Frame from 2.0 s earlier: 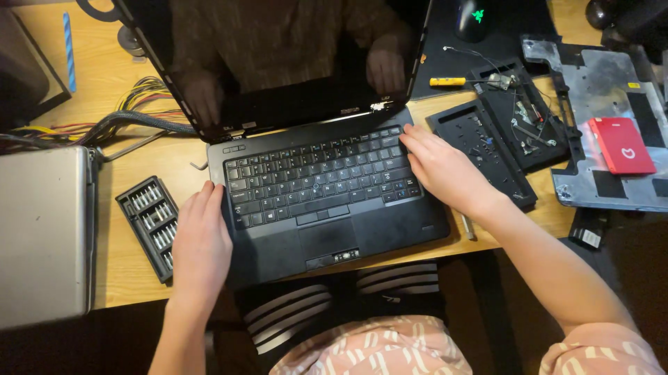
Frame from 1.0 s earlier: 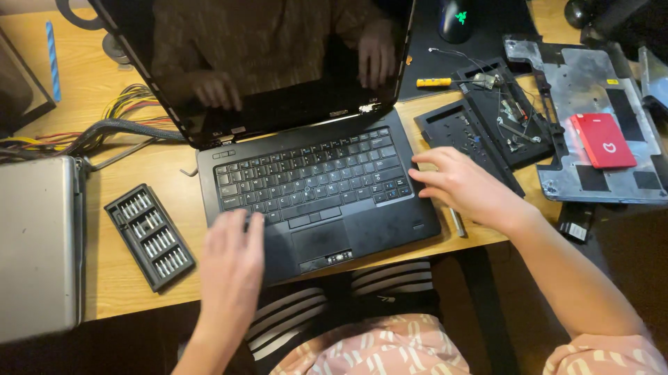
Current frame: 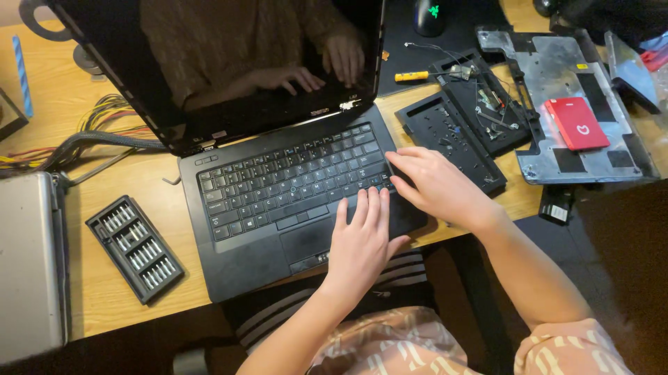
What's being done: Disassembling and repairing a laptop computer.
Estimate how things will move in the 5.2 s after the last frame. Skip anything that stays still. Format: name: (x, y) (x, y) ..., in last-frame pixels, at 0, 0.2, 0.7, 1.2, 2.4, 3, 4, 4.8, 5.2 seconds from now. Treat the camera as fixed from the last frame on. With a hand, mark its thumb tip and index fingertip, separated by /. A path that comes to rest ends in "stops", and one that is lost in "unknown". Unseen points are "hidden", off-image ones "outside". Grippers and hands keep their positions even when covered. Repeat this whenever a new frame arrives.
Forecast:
left hand: (405, 240)/(381, 189) (405, 237)/(382, 187) (404, 236)/(382, 187) (404, 235)/(382, 187) (360, 172)/(356, 149) (361, 174)/(357, 150) (356, 175)/(353, 150) (348, 179)/(349, 165) (260, 224)/(233, 193)
right hand: (396, 181)/(391, 157) (399, 167)/(392, 144) (392, 138)/(378, 117) (382, 124)/(367, 112) (346, 120)/(377, 123) (343, 122)/(377, 126) (289, 138)/(322, 136) (238, 160)/(212, 161) (236, 164)/(207, 166)

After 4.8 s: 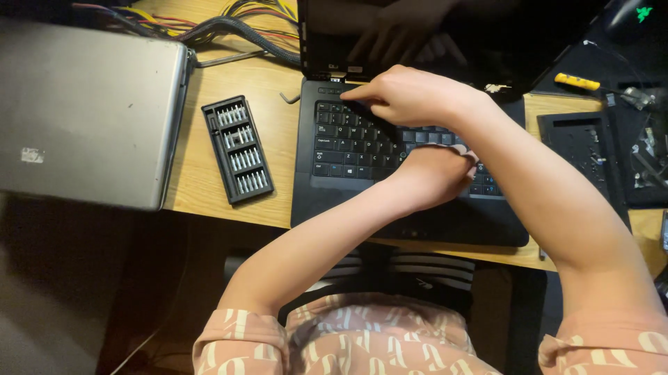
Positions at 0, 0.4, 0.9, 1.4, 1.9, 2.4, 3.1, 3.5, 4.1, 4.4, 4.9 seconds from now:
left hand: (466, 171)/(472, 157) (369, 178)/(357, 138) (356, 176)/(343, 140) (357, 173)/(345, 139) (360, 174)/(348, 142) (359, 195)/(346, 173) (357, 197)/(346, 179) (364, 196)/(349, 178) (309, 117)/(290, 124) (312, 109)/(293, 127) (311, 105)/(280, 132)
right hand: (374, 106)/(346, 96) (366, 109)/(336, 100) (344, 100)/(330, 99) (337, 96)/(323, 96) (322, 104)/(304, 99) (328, 152)/(301, 139) (338, 179)/(304, 162) (333, 154)/(306, 138) (421, 161)/(400, 146) (551, 124)/(540, 121) (505, 114)/(517, 133)

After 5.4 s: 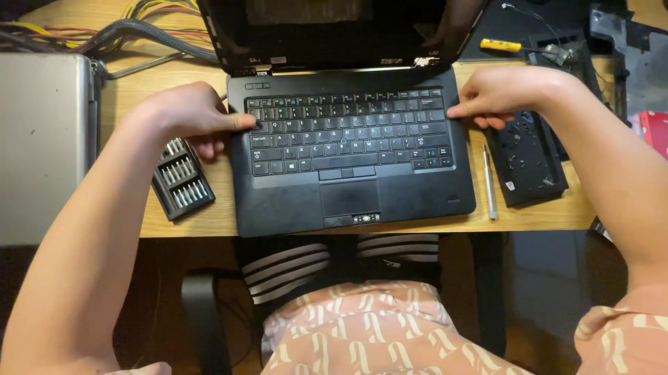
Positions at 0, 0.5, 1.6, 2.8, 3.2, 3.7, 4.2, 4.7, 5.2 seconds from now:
left hand: (254, 121)/(223, 144) (258, 146)/(230, 162) (258, 164)/(226, 170) (258, 152)/(229, 161) (309, 134)/(294, 125) (453, 159)/(461, 130) (439, 150)/(440, 127) stops
right hand: (449, 113)/(478, 123) (452, 144)/(484, 157) (448, 115)/(479, 128) (452, 142)/(483, 137) (459, 146)/(489, 147) (466, 112)/(478, 128) (452, 125)/(483, 134) (446, 117)/(481, 134) (451, 126)/(488, 144)

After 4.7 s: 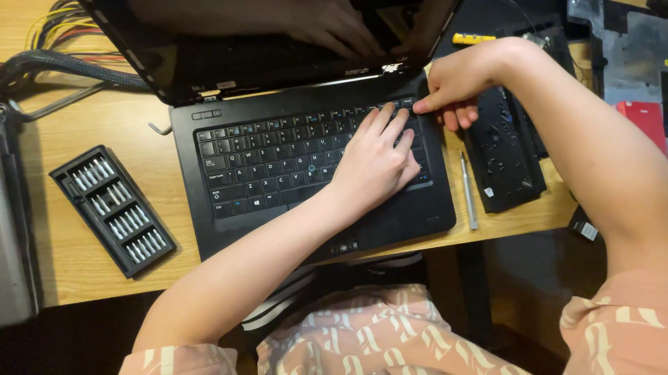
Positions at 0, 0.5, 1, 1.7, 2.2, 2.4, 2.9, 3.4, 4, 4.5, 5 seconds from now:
left hand: (409, 158)/(407, 133) (408, 156)/(407, 133) (406, 158)/(406, 133) (415, 155)/(435, 127) (421, 120)/(426, 113) (418, 121)/(423, 115) (415, 123)/(424, 111) (424, 122)/(438, 106) (429, 123)/(444, 108) (433, 121)/(440, 109) (411, 139)/(422, 123)
right hand: (413, 110)/(451, 125) (420, 120)/(459, 136) (429, 171)/(468, 175) (450, 178)/(449, 166) (427, 135)/(431, 150) (422, 123)/(424, 119) (425, 130)/(427, 135) (431, 142)/(433, 147) (431, 149)/(435, 153) (433, 155)/(445, 170) (430, 120)/(437, 138)

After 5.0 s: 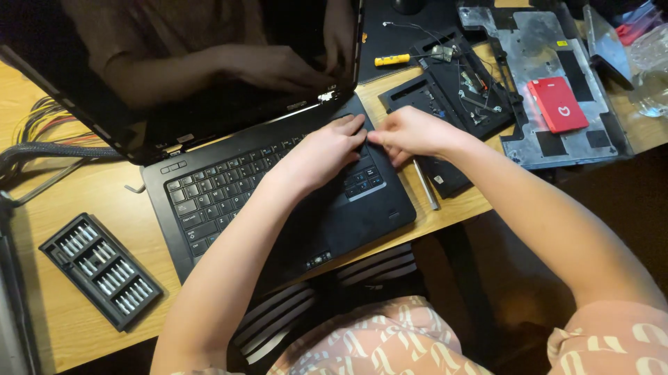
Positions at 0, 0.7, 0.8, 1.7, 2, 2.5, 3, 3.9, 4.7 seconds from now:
left hand: (356, 156)/(362, 140) (350, 161)/(356, 131) (347, 160)/(355, 130) (156, 217)/(132, 207) (151, 224)/(146, 223) (173, 242)/(157, 265) (184, 270)/(160, 276) (221, 312)/(205, 288) (263, 307)/(245, 293)
right hand: (372, 136)/(384, 150) (354, 103)/(366, 110) (352, 104)/(364, 108) (191, 216)/(171, 201) (166, 222)/(138, 207) (147, 226)/(131, 218) (158, 223)/(140, 212) (248, 306)/(226, 288) (347, 261)/(340, 257)

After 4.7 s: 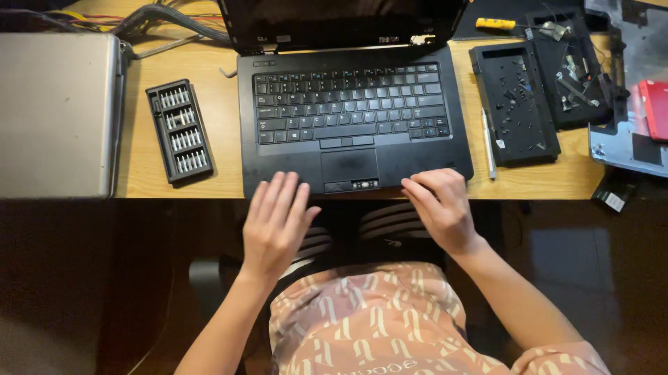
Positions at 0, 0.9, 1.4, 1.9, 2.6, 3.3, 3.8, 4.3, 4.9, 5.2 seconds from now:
black Dell laptop: (347, 81) (347, 81) (347, 81) (347, 81) hidden hidden (349, 113) (352, 128) stops
left hand: (314, 204)/(304, 183) (392, 197)/(398, 179) (312, 207)/(287, 151) (359, 209)/(348, 154) (406, 196)/(401, 134) (400, 196)/(395, 137) (403, 203)/(384, 148) (368, 201)/(364, 184) (340, 203)/(342, 179) (339, 205)/(339, 182)
right hand: (400, 192)/(397, 182) (438, 187)/(439, 175) (437, 189)/(441, 173) (435, 196)/(437, 181) unknown

